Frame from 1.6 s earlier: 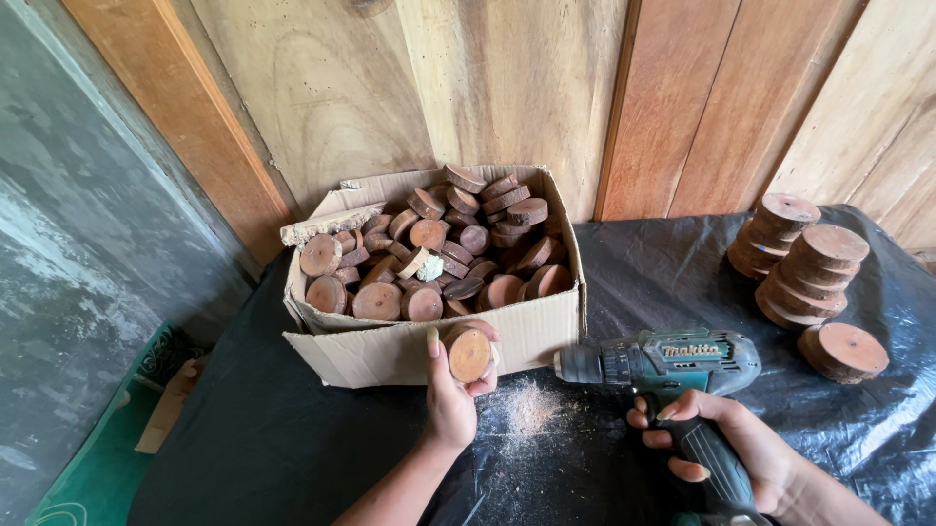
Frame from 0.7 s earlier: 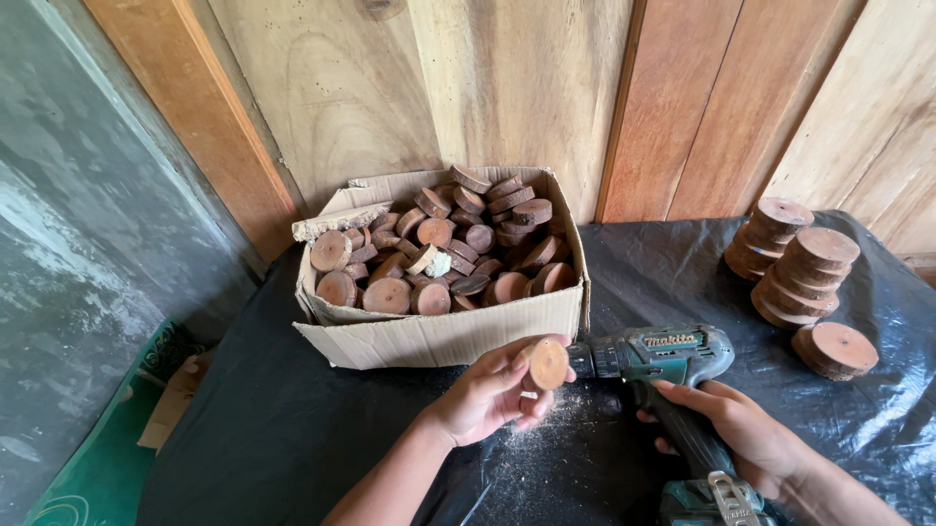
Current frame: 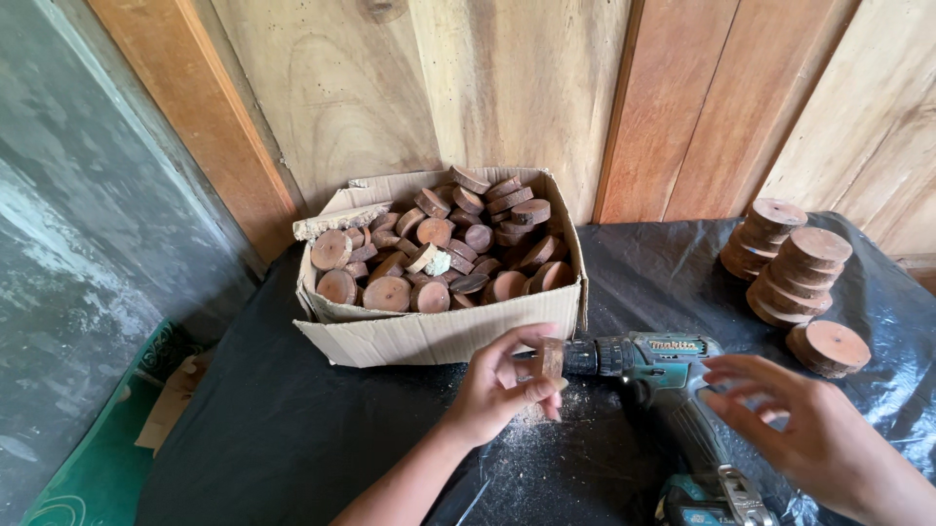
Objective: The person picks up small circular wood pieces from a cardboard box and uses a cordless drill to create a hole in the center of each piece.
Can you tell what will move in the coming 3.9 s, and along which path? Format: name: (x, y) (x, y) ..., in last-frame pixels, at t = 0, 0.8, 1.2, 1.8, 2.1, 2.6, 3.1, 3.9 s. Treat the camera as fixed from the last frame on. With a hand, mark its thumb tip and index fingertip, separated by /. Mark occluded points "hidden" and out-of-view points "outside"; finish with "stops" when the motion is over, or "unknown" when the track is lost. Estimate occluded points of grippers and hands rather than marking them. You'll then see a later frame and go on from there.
small round wood slice: (551, 364) (560, 379) (555, 379) (588, 365) (631, 350) (815, 309) (861, 319) (868, 331)
left hand: (554, 389)/(560, 340) (593, 409)/(563, 353) (593, 415)/(564, 348) (586, 422)/(562, 323) (553, 418)/(573, 330) (546, 371)/(540, 388) (538, 364)/(530, 388) (541, 360)/(531, 385)
right hand: (712, 408)/(698, 367) (573, 364)/(568, 392) (572, 398)/(558, 387) (571, 417)/(540, 368) (582, 406)/(564, 344) (750, 336)/(762, 327) (800, 327)/(862, 343) (673, 395)/(725, 431)

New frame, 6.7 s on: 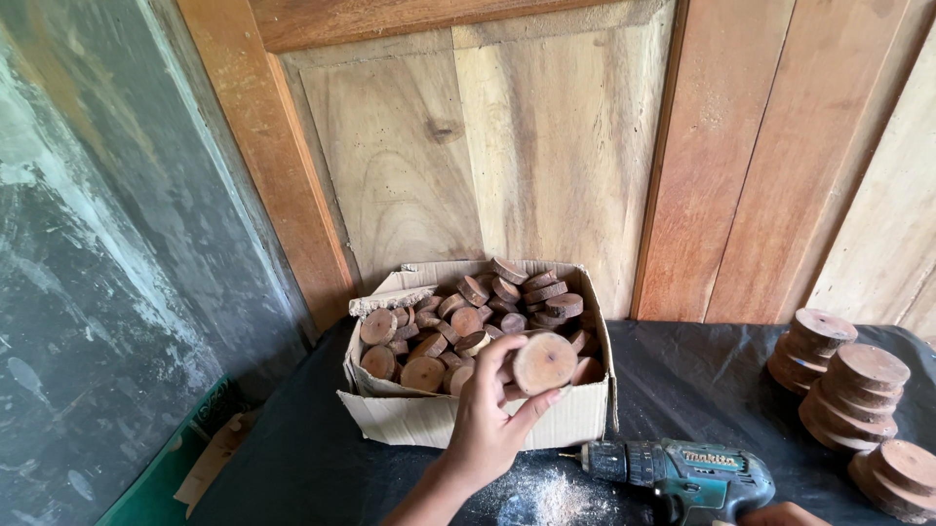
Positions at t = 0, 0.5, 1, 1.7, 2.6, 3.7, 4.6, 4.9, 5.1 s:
teal Makita cordless drill: (699, 488) (699, 488) (699, 488) (708, 497) (880, 513) (765, 488) (752, 487) stops
small round wood slice: (544, 364) (534, 396) (556, 410) (569, 453) (577, 453) (573, 445) (565, 448) stops
left hand: (555, 398)/(524, 345) (558, 413)/(537, 383) (539, 402)/(572, 387) (550, 440)/(588, 434) (551, 431)/(600, 435) (557, 432)/(606, 430) (532, 424)/(585, 474) (553, 435)/(576, 457) (558, 440)/(578, 451)

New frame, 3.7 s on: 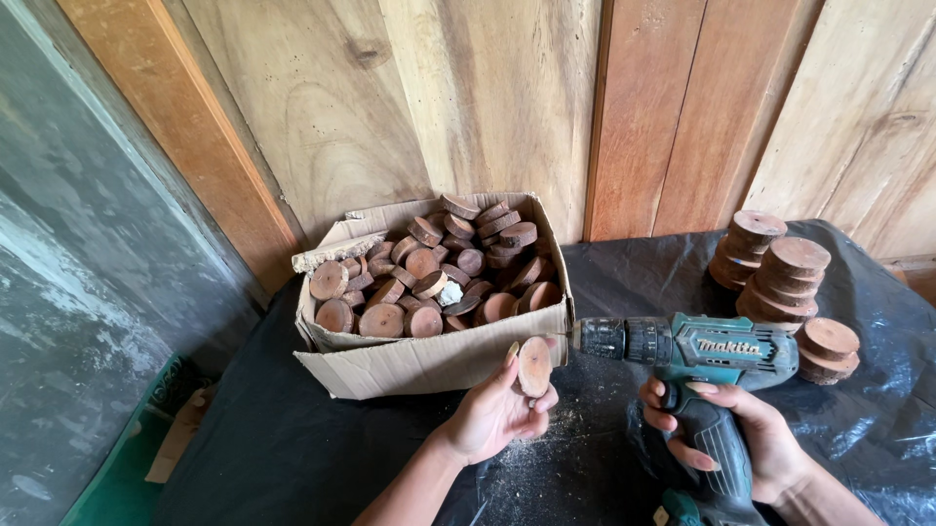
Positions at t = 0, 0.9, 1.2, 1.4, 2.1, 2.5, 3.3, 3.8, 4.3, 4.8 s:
teal Makita cordless drill: (705, 377) (693, 378) (687, 378) (691, 375) (682, 377) stops
left hand: (516, 357)/(562, 348) (491, 353)/(545, 391) (512, 360)/(536, 377) (517, 364)/(538, 371) (511, 360)/(536, 381) (523, 364)/(544, 377) (523, 370)/(541, 361) stops
right hand: (697, 389)/(663, 402) (688, 402)/(652, 401) (684, 403)/(651, 408) (687, 405)/(653, 410) (685, 408)/(649, 410) (683, 416)/(649, 411) (674, 412)/(640, 410) (672, 394)/(641, 411) (673, 408)/(650, 409) (671, 409)/(652, 412)

